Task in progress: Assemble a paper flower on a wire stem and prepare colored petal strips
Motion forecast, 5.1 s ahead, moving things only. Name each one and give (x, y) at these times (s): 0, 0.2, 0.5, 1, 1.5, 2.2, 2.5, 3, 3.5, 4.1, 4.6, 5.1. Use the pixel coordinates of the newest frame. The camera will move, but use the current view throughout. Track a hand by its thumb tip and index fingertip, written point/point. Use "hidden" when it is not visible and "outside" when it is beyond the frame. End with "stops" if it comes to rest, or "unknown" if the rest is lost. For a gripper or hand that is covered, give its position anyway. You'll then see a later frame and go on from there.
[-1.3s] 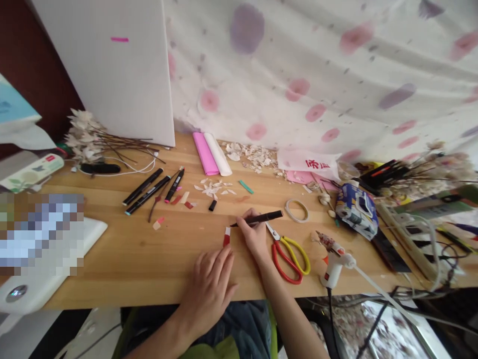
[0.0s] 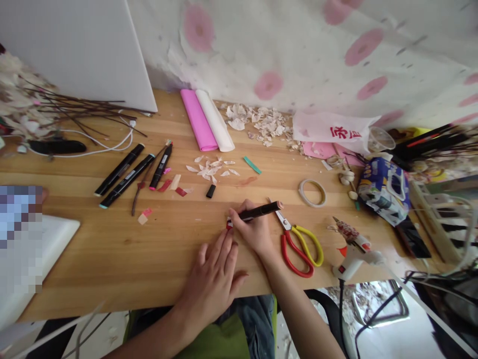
black marker: (257, 211) (258, 211) (258, 209) (258, 209) (256, 212) (261, 209) (259, 210) (260, 211) (260, 211) (260, 212) (267, 208) (271, 210)
red paper strip: (228, 229) (228, 230) (228, 229) (229, 229) (228, 228) (229, 227) (229, 227) (229, 227) (229, 227) (229, 226) (230, 227) (225, 240)
left hand: (246, 269)/(237, 243) (246, 269)/(237, 243) (246, 269)/(236, 244) (245, 269)/(236, 245) (245, 268)/(236, 245) (245, 268)/(236, 245) (245, 268)/(236, 245) (245, 268)/(236, 245) (244, 268)/(236, 245) (245, 269)/(237, 244) (246, 270)/(238, 243) outside
right hand: (232, 210)/(240, 221) (231, 209)/(239, 219) (232, 207)/(240, 218) (233, 206)/(242, 219) (231, 209)/(241, 220) (232, 206)/(242, 217) (232, 207)/(241, 219) (232, 209)/(240, 220) (233, 209)/(242, 221) (235, 209)/(242, 220) (240, 204)/(246, 216) (245, 203)/(251, 216)

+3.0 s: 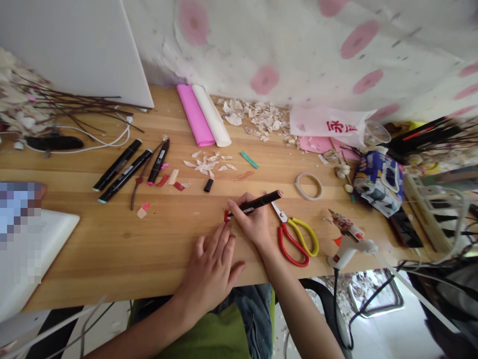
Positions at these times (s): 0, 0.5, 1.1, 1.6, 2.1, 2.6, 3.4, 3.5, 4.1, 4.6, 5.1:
black marker: (256, 203) (256, 203) (256, 204) (263, 200) (267, 202) (266, 202) (268, 202) (269, 202) (262, 206) stops
red paper strip: (226, 220) (227, 220) (227, 219) (227, 220) (222, 231) (222, 231) (222, 231) (222, 231) (227, 222) stops
left hand: (242, 259)/(234, 237) (242, 258)/(233, 237) (242, 259)/(234, 236) (243, 261)/(235, 236) outside outside (160, 243)/(156, 250) (234, 260)/(225, 266) (236, 260)/(231, 232) (240, 258)/(230, 227) (240, 257)/(231, 227)
right hand: (228, 202)/(237, 213) (230, 202)/(238, 214) (232, 201)/(239, 213) (236, 197)/(243, 209) (241, 195)/(247, 209) (238, 196)/(246, 209) (239, 196)/(246, 208) (241, 195)/(247, 208) (237, 200)/(245, 213) (235, 203)/(243, 215) (235, 203)/(242, 215)

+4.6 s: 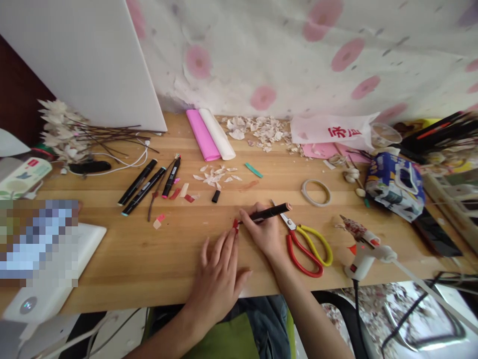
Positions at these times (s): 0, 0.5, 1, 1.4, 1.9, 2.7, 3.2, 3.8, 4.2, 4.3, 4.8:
black marker: (266, 213) (264, 214) (263, 213) (261, 213) (262, 213) (264, 211) (264, 211) (268, 210) (276, 210) (279, 210) (281, 210)
red paper strip: (235, 227) (235, 227) (235, 227) (235, 227) (235, 227) (235, 227) (235, 227) (236, 227) (231, 231) (226, 233) (223, 235)
left hand: (249, 267)/(238, 236) (248, 266)/(238, 236) (247, 267)/(237, 237) (247, 266)/(238, 237) (247, 266)/(238, 236) (246, 265)/(239, 236) (246, 266)/(238, 237) (246, 266)/(238, 237) (232, 260)/(233, 235) (223, 256)/(227, 236) (191, 245)/(184, 267)
right hand: (241, 212)/(249, 224) (241, 212)/(249, 223) (241, 213)/(250, 225) (240, 214)/(249, 224) (238, 212)/(247, 223) (239, 209)/(248, 219) (240, 209)/(248, 219) (242, 208)/(249, 220) (250, 202)/(257, 215) (254, 201)/(259, 213) (257, 201)/(260, 211)

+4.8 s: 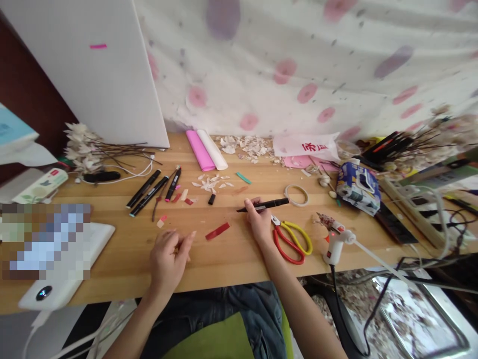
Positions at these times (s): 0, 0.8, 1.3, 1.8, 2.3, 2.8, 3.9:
black marker cap: (211, 199) (220, 199) (222, 199) (235, 203) (239, 208) (245, 211) (240, 214)
left hand: (192, 233)/(186, 253) (221, 200)/(225, 198) (223, 192)/(223, 189) (241, 204)/(233, 202) (245, 209)/(236, 211) (247, 213)/(247, 213) (19, 242)/(19, 243)
right hand: (246, 199)/(250, 208) (261, 193)/(250, 203) (259, 194)/(252, 202) (255, 196)/(250, 205) (255, 198)/(256, 209) (253, 196)/(249, 207) (242, 203)/(243, 215)

